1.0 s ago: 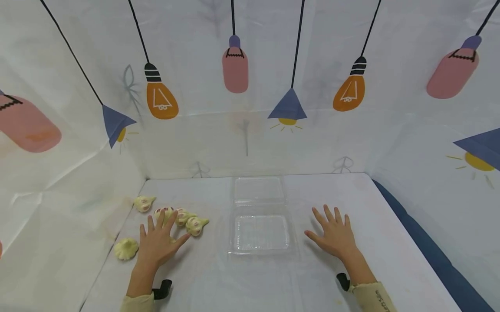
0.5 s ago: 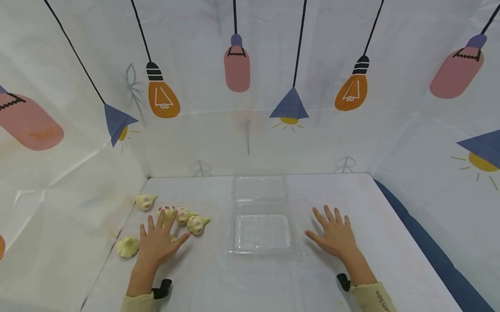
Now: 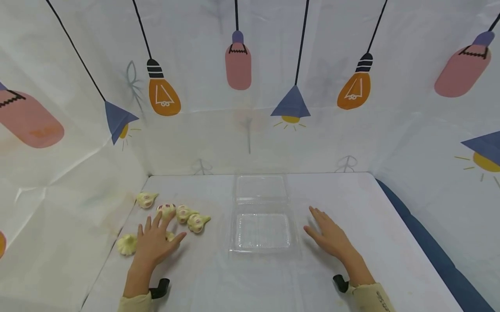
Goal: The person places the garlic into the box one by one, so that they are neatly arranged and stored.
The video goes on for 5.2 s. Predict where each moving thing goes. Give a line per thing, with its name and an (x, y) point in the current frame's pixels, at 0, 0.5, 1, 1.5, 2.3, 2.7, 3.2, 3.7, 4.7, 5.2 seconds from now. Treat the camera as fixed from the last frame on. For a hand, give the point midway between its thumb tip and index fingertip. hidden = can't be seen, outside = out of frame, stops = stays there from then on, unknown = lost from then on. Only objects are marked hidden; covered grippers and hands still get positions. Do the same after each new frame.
white garlic bulb: (170, 237) (170, 237) (170, 237) (166, 242) (172, 245) (170, 243) (177, 244) (184, 242) (193, 236) (208, 228)
left hand: (177, 224) (171, 229) (167, 237) (162, 247) (162, 255) (159, 257) (162, 250) (175, 238) (188, 231) (206, 224)
right hand: (310, 220) (300, 219) (295, 223) stops

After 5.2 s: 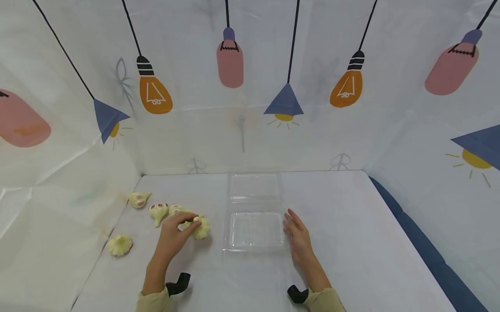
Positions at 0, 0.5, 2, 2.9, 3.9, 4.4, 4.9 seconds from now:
white garlic bulb: (201, 228) (221, 226) (264, 221) (273, 217) stops
left hand: (198, 224) (222, 219) (265, 214) (277, 210) stops

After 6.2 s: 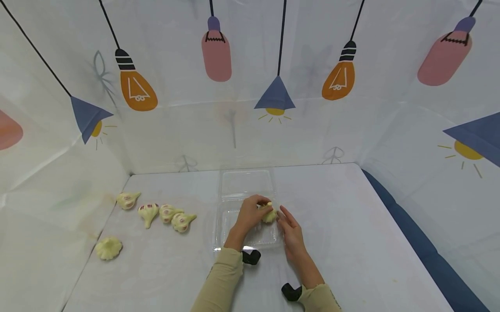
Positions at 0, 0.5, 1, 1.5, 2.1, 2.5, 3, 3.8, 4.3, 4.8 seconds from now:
left hand: (272, 207) (272, 206) (269, 205) (258, 204) (233, 202) (213, 204) (195, 211) (186, 221) (184, 222) (180, 225)

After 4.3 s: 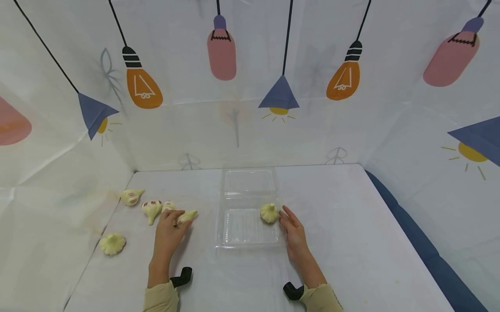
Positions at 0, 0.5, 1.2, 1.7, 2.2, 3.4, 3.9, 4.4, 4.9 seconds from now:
white garlic bulb: (184, 218) (181, 225) (182, 232) (187, 234) (194, 231) (230, 227) (246, 225) (257, 226) (265, 228)
left hand: (186, 220) (182, 223) (178, 227) (182, 229) (189, 226) (227, 220) (244, 219) (258, 221) (265, 223)

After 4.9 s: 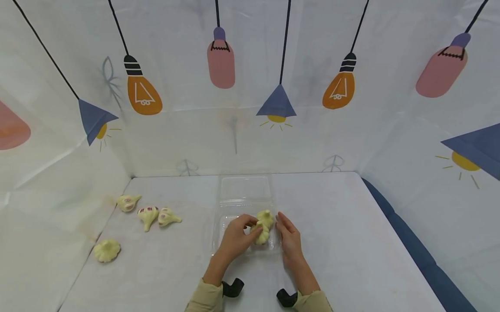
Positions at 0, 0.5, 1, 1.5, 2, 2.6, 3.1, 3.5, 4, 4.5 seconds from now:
left hand: (261, 229) (265, 230) (268, 232) (269, 234) (270, 234) (270, 235) (269, 238) (269, 238) (270, 238) (265, 237)

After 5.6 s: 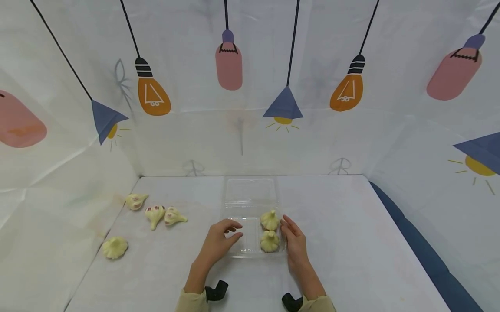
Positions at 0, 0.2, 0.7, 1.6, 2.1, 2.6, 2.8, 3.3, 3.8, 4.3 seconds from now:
white garlic bulb: (173, 217) (173, 217) (173, 217) (173, 217) (173, 217) (173, 217) (174, 215) (180, 215) (184, 217) (184, 220)
left hand: (242, 234) (236, 233) (217, 228) (182, 214) (174, 211) (175, 211) (176, 212) (182, 216) (184, 217) (186, 220)

